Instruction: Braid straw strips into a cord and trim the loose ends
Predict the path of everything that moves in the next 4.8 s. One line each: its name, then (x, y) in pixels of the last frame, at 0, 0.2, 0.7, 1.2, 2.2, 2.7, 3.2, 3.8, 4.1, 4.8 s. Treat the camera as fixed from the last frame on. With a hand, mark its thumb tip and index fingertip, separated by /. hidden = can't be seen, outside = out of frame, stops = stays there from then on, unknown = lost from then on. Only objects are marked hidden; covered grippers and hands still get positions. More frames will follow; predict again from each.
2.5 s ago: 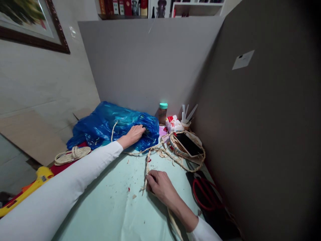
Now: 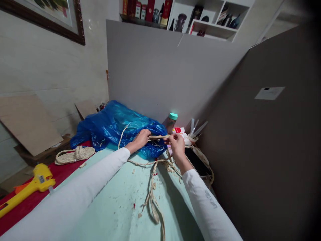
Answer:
straw strip: (160, 137) (181, 126) (163, 153) (166, 170) (164, 180) (162, 178) (159, 187) (139, 159) (157, 199) (166, 212)
straw strip: hidden hidden hidden hidden hidden hidden hidden (207, 183) (214, 217) (214, 217)
left hand: (153, 138)/(153, 133) (152, 137)/(152, 133) (169, 157)/(170, 154) (170, 178)/(170, 168) (167, 185)/(166, 182) (162, 181)/(164, 181) unknown
right hand: (174, 132)/(173, 134) (197, 131)/(198, 132) (184, 164)/(183, 161) (168, 185)/(167, 180) (164, 183)/(165, 187) (166, 183)/(166, 186) (167, 198)/(167, 201) (216, 204)/(214, 208) (173, 193)/(166, 187) (161, 186)/(164, 195)

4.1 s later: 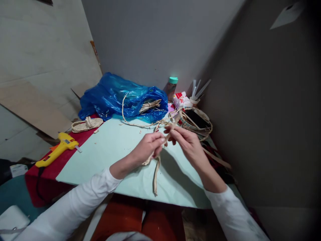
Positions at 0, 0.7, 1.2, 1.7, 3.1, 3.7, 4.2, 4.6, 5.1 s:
straw strip: (161, 139) (170, 151) (166, 157) (169, 157) (168, 167) hidden hidden hidden hidden
left hand: (167, 138)/(163, 143) (159, 142)/(154, 143) (161, 137)/(160, 139) (159, 140)/(159, 140) (161, 141)/(161, 147) (159, 141)/(159, 146) (158, 141)/(156, 147) (159, 141)/(155, 148) (157, 143)/(158, 149)
right hand: (174, 132)/(169, 131) (165, 135)/(168, 141) (161, 139)/(161, 144) (160, 139)/(162, 144) (159, 146)/(162, 153) (159, 141)/(157, 148) (159, 142)/(160, 149) (160, 140)/(164, 149) (160, 141)/(159, 150)

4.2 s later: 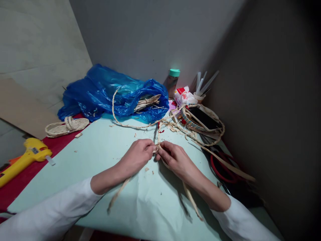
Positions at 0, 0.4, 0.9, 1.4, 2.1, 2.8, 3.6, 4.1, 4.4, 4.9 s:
left hand: (156, 147)/(153, 156) (157, 148)/(153, 157) (155, 151)/(156, 158) (155, 158)/(159, 159) (161, 153)/(159, 154) (161, 152)/(160, 152) (159, 152)/(155, 155) (157, 155)/(156, 160) (158, 154)/(157, 160) (158, 151)/(155, 155)
right hand: (158, 149)/(159, 158) (159, 146)/(164, 159) (158, 148)/(158, 159) (156, 146)/(162, 159) (157, 147)/(159, 159) (159, 151)/(152, 156) (161, 149)/(163, 158) (160, 154)/(162, 163) (161, 161)/(159, 163) (155, 160)/(157, 161)

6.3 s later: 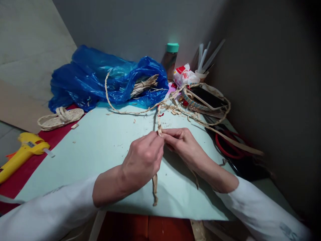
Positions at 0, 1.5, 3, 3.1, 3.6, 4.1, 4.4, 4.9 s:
left hand: (160, 144)/(163, 151) (163, 133)/(155, 144) (161, 137)/(161, 147) (162, 140)/(162, 150) (162, 142)/(160, 151) (164, 135)/(160, 145) (163, 136)/(155, 145) (161, 131)/(160, 139)
right hand: (161, 137)/(164, 147) (162, 135)/(170, 147) (162, 134)/(164, 137) (159, 137)/(164, 147) (163, 141)/(165, 152) (163, 135)/(162, 142) (165, 138)/(162, 141) (196, 116)/(195, 118)

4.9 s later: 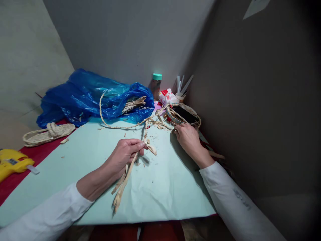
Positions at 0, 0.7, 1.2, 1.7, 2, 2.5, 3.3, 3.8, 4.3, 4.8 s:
straw strip: (208, 152) (188, 138) (162, 153) (154, 156) (153, 150) (153, 146) (179, 148) (179, 150) (151, 150) (183, 171)
left hand: (148, 143)/(147, 150) (148, 143)/(147, 148) (148, 141)/(147, 148) (147, 142)/(148, 147) (147, 142)/(147, 148) (147, 150)/(146, 149) (147, 150)/(147, 148) (149, 148)/(148, 149) (147, 148)/(146, 151) (143, 148)/(146, 152)
right hand: (177, 130)/(177, 132) (188, 138)/(187, 140) (157, 141)/(158, 144) (150, 146)/(152, 149) (150, 147)/(153, 147) (156, 147)/(152, 149) (156, 150)/(155, 155) (154, 152)/(152, 151) (148, 147)/(150, 159) (148, 147)/(151, 159)

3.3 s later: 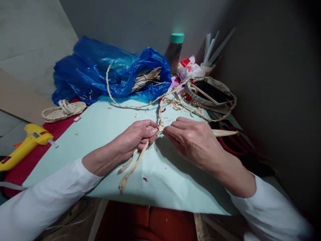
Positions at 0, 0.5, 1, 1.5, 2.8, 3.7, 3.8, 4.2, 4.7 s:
straw strip: (213, 133) (213, 137) (167, 134) (222, 172) hidden hidden hidden hidden hidden
left hand: (160, 133)/(160, 130) (163, 131)/(162, 132) (160, 131)/(160, 133) (155, 131)/(159, 135) (166, 131)/(167, 132) (162, 135)/(160, 141) (161, 135)/(161, 142) (160, 137)/(161, 141) (160, 134)/(161, 134)
right hand: (171, 134)/(169, 140) (169, 136)/(166, 135) (162, 129)/(164, 143) (161, 130)/(165, 143) (161, 130)/(162, 140) (166, 135)/(167, 141) (167, 136)/(169, 143) (167, 146)/(163, 144) (164, 139)/(162, 139)

